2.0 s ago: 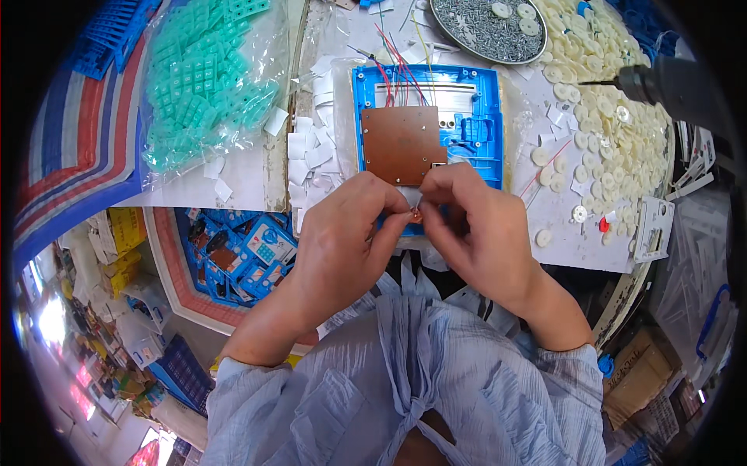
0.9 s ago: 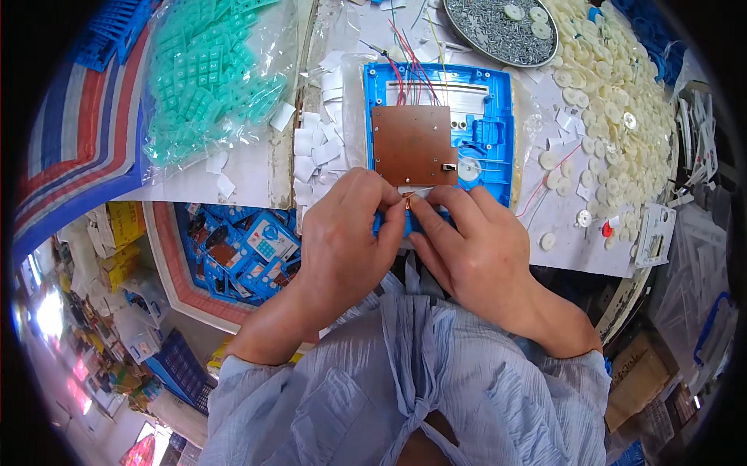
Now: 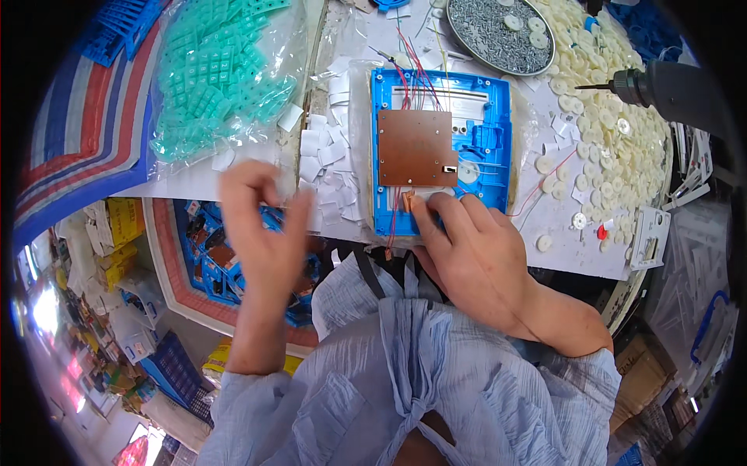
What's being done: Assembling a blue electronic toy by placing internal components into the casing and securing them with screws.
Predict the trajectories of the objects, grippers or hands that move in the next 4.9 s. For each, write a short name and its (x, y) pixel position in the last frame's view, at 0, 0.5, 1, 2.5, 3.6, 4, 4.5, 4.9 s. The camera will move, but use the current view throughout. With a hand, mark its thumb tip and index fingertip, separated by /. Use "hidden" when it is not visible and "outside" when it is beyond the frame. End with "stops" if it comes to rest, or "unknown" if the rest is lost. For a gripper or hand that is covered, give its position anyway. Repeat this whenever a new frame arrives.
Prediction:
small switch with long red wires: (389, 253) (374, 215) (352, 159) hidden (486, 231) stops
left hand: (308, 190)/(292, 183) (340, 189)/(347, 197) (384, 162)/(393, 174) (417, 239)/(425, 230) (442, 263)/(474, 237) (421, 198)/(433, 173) (427, 192)/(432, 120) (426, 192)/(438, 121)
right hand: (431, 250)/(420, 201) (435, 241)/(403, 191) (440, 248)/(429, 206) (478, 243)/(484, 235) (493, 221)/(497, 214) (437, 99)/(459, 96) (468, 101)/(471, 100) (440, 185)/(436, 177)

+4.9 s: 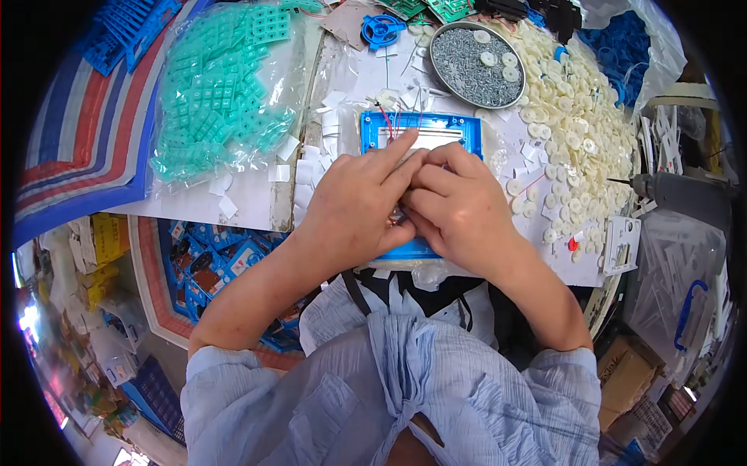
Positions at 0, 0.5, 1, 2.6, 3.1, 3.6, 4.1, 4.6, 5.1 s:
small component with yellow and blue wires: (430, 152) (428, 163) (426, 173) (436, 160) hidden hidden hidden hidden hidden
small black leaf switch with red wires: (375, 101) (375, 101) (375, 101) (375, 101) (375, 101) (375, 101) (375, 101) (375, 101) (390, 113)
left hand: (407, 218)/(418, 154) (407, 189)/(399, 171) (421, 134)/(417, 127) (422, 151)/(424, 146) (425, 167)/(430, 160) (428, 145)/(425, 140) (418, 149)/(418, 139) (374, 227)/(396, 199) (398, 121)/(382, 117)
right hand: (420, 210)/(417, 203) (437, 112)/(428, 103) (447, 185)/(445, 178) (448, 195)/(441, 170) (446, 201)/(442, 174) (449, 196)/(441, 166) (446, 195)/(436, 159) (448, 207)/(436, 164) (463, 198)/(443, 156)

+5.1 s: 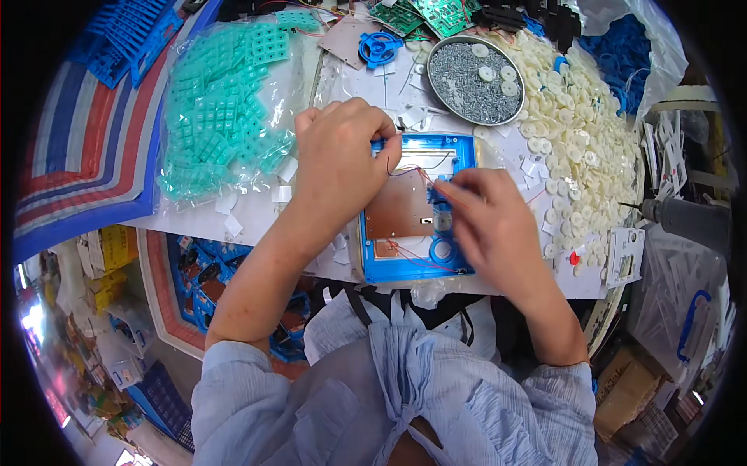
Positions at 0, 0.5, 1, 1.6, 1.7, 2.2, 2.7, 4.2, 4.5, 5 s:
small black leaf switch with red wires: (389, 135) (401, 147) (408, 154) (407, 152) (410, 154) (420, 168) hidden (382, 176) (388, 195) (365, 144)
long black plastic housing: hidden hidden hidden hidden hidden hidden outside (435, 223) (505, 168) (431, 208)
left hand: (397, 141)/(381, 136) (400, 156)/(395, 147) (397, 161)/(400, 157) (397, 159)/(395, 155) (400, 161)/(398, 157) (408, 176)/(413, 167) (421, 212)/(427, 201) (376, 180)/(386, 177) (380, 200)/(383, 191) (356, 156)/(364, 150)
right hand: (462, 216)/(442, 175) (420, 145)/(417, 141) (440, 176)/(425, 145) (439, 194)/(431, 158) (440, 194)/(431, 155) (479, 129)/(463, 82) outside (460, 238)/(465, 222) (501, 203)/(519, 176) (457, 228)/(453, 206)

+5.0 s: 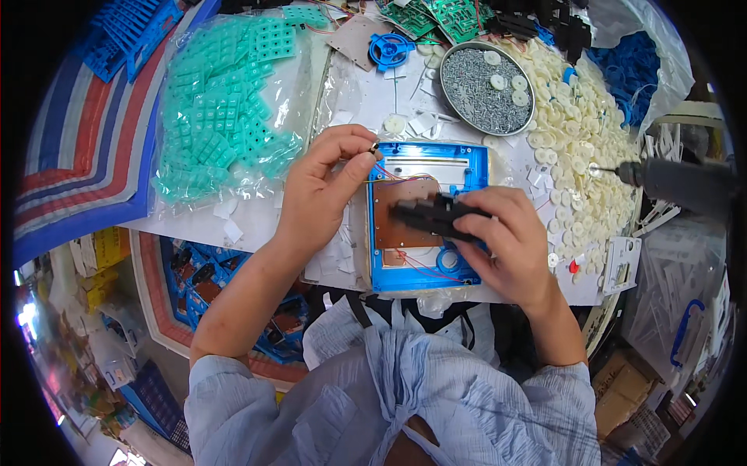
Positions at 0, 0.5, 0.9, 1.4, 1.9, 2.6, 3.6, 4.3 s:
small black leaf switch with red wires: (375, 150) (394, 192) (397, 173) (409, 184) (402, 148) (422, 194) hidden hidden
long black plastic housing: (440, 218) (468, 187) (446, 197) (450, 207) (441, 197) (431, 215) (446, 225) (452, 226)
left hand: (365, 162)/(373, 156) (384, 197)/(392, 194) (383, 178)/(393, 176) (394, 186)/(399, 180) (388, 156)/(395, 151) (404, 193)/(408, 181) (405, 204)/(409, 197) (400, 230)/(401, 208)
right hand: (465, 238)/(464, 218) (481, 213)/(493, 188) (462, 223)/(464, 200) (479, 230)/(477, 207) (467, 237)/(455, 215) (450, 236)/(457, 212) (453, 239)/(456, 216) (455, 243)/(445, 204)

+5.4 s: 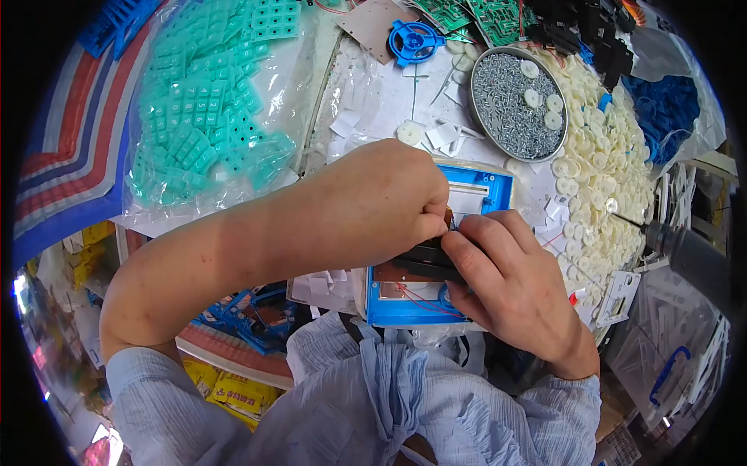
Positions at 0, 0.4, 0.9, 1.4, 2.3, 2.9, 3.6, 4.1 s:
long black plastic housing: (430, 261) (427, 266) (436, 265) (447, 265) (475, 278) (483, 278) (457, 279) (443, 274)
left hand: (435, 224)/(423, 221) (433, 229)/(419, 224) (420, 234)/(423, 223) (417, 244)/(421, 230) (417, 263)/(418, 244) (411, 251)/(409, 238) (434, 251)/(431, 228) (442, 234)/(422, 236)
right hand: (462, 287)/(447, 235) (460, 295)/(447, 243) (461, 289)/(455, 231) (459, 284)/(463, 227) (461, 287)/(464, 239) (462, 283)/(468, 237) (458, 292)/(452, 244) (460, 292)/(449, 243)

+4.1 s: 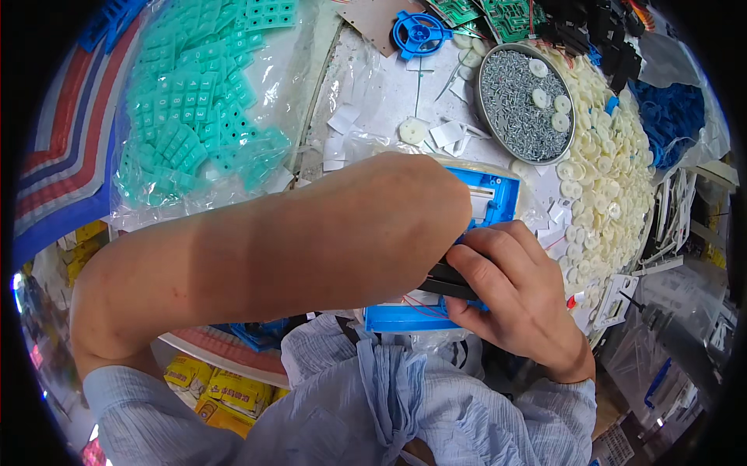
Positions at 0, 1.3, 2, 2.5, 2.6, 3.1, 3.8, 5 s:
long black plastic housing: (445, 280) (439, 284) (435, 275) (446, 276) (444, 276) (452, 281) (462, 283) (447, 282)
left hand: (446, 240)/(424, 241) (454, 231)/(419, 232) (432, 233)/(421, 228) (432, 236)/(418, 232) (429, 235)/(416, 231) (428, 257)/(418, 246) (428, 259)/(418, 248) (436, 252)/(425, 241)
right hand: (461, 298)/(452, 249) (461, 298)/(446, 248) (464, 298)/(453, 247) (464, 295)/(466, 244) (463, 295)/(463, 245) (457, 300)/(464, 256) (455, 295)/(470, 252) (457, 302)/(449, 259)

